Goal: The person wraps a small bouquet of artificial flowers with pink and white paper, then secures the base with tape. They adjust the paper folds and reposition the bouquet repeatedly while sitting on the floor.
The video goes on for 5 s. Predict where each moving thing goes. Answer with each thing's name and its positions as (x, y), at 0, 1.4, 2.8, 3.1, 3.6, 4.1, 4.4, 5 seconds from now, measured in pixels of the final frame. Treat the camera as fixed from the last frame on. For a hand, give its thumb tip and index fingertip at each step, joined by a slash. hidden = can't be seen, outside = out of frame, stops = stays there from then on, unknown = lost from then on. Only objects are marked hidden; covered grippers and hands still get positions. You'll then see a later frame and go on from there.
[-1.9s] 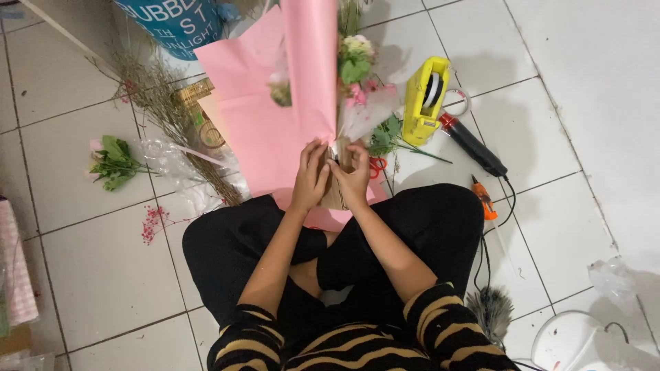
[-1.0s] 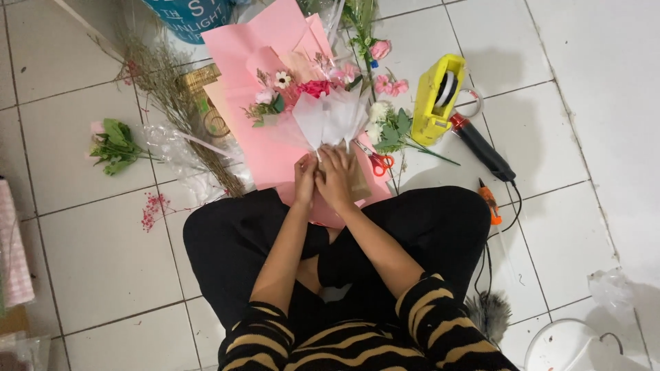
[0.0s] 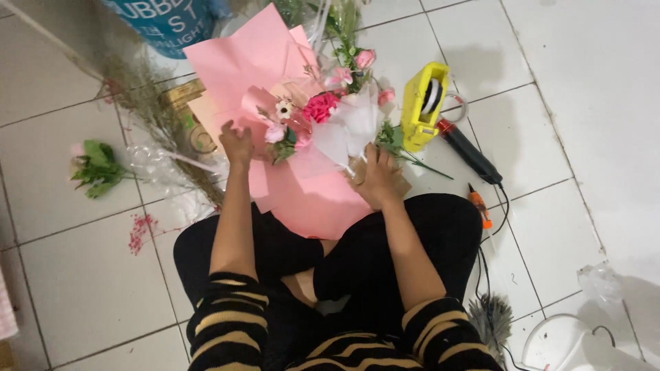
artificial flower bouquet with pink and white wrap and cardboard base: (330, 126) (313, 132) (312, 130) (309, 123) (304, 114) (318, 111) stops
left hand: (247, 125)/(230, 120) (311, 170)/(290, 164) (305, 167)/(292, 162) (302, 169)/(298, 158) (309, 167)/(300, 152) (308, 170)/(313, 152) (319, 173)/(319, 152) (328, 178)/(326, 157)
right hand: (345, 183)/(368, 143) (323, 188)/(336, 163) (311, 201)/(325, 162) (320, 197)/(329, 159) (324, 195)/(326, 162) (315, 182)/(330, 162) (321, 183)/(334, 162) (328, 184)/(329, 162)

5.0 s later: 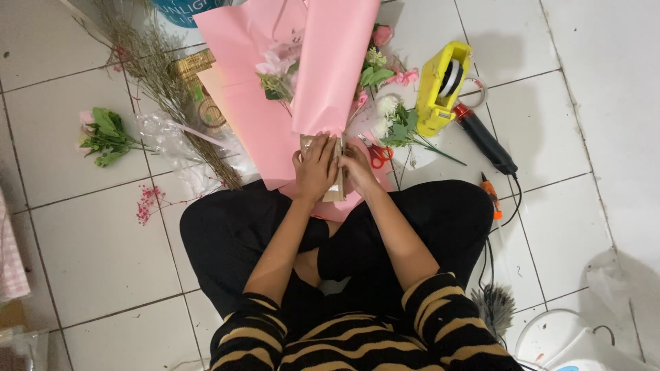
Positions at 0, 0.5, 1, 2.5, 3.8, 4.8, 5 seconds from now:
artificial flower bouquet with pink and white wrap and cardboard base: (330, 91) (336, 97) stops
left hand: (336, 159)/(336, 137) (343, 178)/(340, 138) (340, 177)/(334, 137) (343, 178)/(335, 138) (336, 163)/(332, 145) stops
right hand: (335, 165)/(337, 143) (337, 165)/(335, 151) (356, 157)/(358, 147) (441, 140)/(450, 137) (341, 142)/(324, 140) (339, 149)/(335, 143) (337, 150)/(334, 145)

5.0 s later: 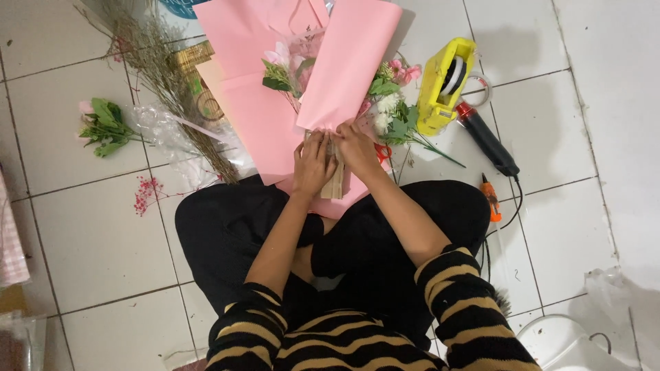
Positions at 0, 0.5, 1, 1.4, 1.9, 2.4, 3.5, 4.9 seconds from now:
artificial flower bouquet with pink and white wrap and cardboard base: (337, 93) (338, 94) (338, 95) (339, 94) (339, 91) (335, 90) (314, 73) (324, 90)
left hand: (334, 157)/(328, 133) (333, 157)/(328, 133) (329, 156)/(321, 132) (329, 153)/(312, 129) (329, 152)/(311, 126) (328, 152)/(329, 133) (319, 146)/(321, 124) (339, 178)/(344, 175)
right hand: (335, 144)/(332, 139) (340, 146)/(332, 140) (341, 149)/(331, 140) (341, 149)/(333, 139) (340, 145)/(339, 136) (333, 145)/(350, 133) (324, 145)/(334, 120) (345, 160)/(370, 114)

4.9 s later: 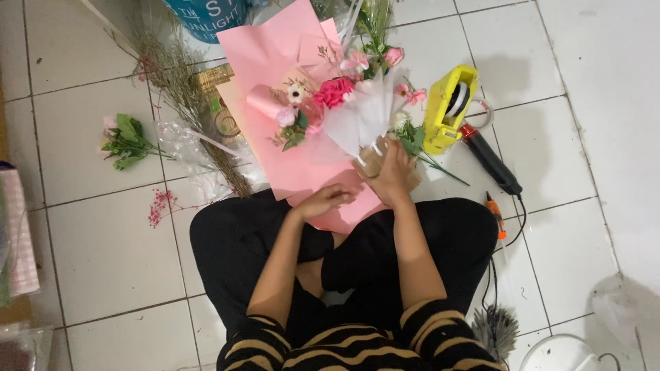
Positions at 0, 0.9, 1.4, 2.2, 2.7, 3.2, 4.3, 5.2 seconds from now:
artificial flower bouquet with pink and white wrap and cardboard base: (340, 113) (338, 137) (346, 128) (330, 125) (327, 123) (305, 112) (290, 108) (297, 116)
left hand: (352, 195)/(356, 193) (256, 129)/(246, 129) (252, 129)/(237, 121) (330, 170)/(318, 167) (320, 161)/(303, 157) (297, 149)/(267, 125) (271, 156)/(245, 113) (276, 164)/(259, 115)
right hand: (358, 178)/(383, 136) (365, 185)/(392, 144) (363, 177)/(395, 144) (336, 178)/(361, 157) (333, 186)/(349, 157) (315, 196)/(298, 170) (359, 157)/(361, 160) (380, 152)/(382, 139)

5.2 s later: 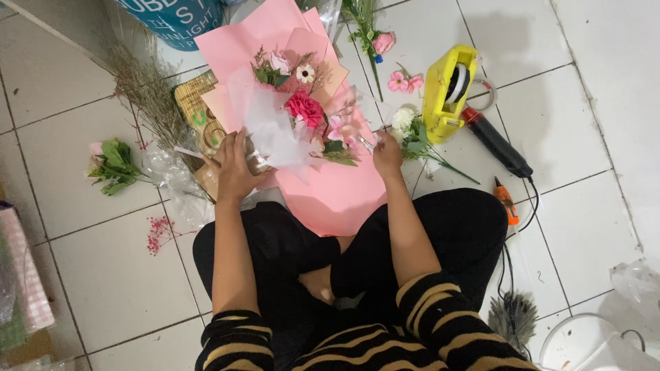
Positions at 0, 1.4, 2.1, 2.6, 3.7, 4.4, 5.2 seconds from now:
artificial flower bouquet with pink and white wrap and cardboard base: (285, 122) (283, 118) (282, 115) (284, 115) (316, 133) (307, 147) (309, 141)
left hand: (268, 177)/(243, 128) (275, 166)/(236, 125) (276, 165)/(235, 125) (275, 168)/(236, 129) (316, 187)/(292, 180) (324, 191)/(310, 186) (328, 182)/(311, 179)
right hand: (377, 147)/(377, 132) (358, 150)/(363, 148) (356, 164)/(361, 163) (349, 168)/(345, 164) (336, 186)/(348, 160) (333, 175)/(342, 160) (339, 170)/(346, 150)

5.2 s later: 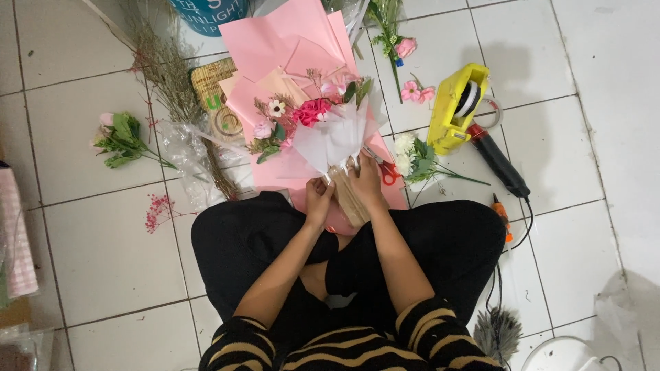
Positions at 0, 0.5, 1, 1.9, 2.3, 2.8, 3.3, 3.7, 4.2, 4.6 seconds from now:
artificial flower bouquet with pink and white wrap and cardboard base: (322, 138) (322, 137) (317, 134) (321, 121) (321, 115) (320, 104) (336, 110) stops
left hand: (335, 180)/(318, 176) (333, 180)/(320, 176) (330, 179)/(317, 176) (331, 175)/(314, 166) (327, 177)/(317, 159) (346, 174)/(332, 150) (343, 187)/(339, 155) (331, 168)/(329, 159) (321, 155)/(321, 150) (300, 140)/(294, 134)
right hand: (348, 169)/(357, 151) (350, 168)/(358, 158) (338, 172)/(353, 152) (331, 176)/(357, 144) (329, 176)/(357, 142) (341, 165)/(339, 152) (347, 171)/(348, 160) (363, 157)/(365, 149) (340, 162)/(358, 138) (344, 167)/(348, 138)

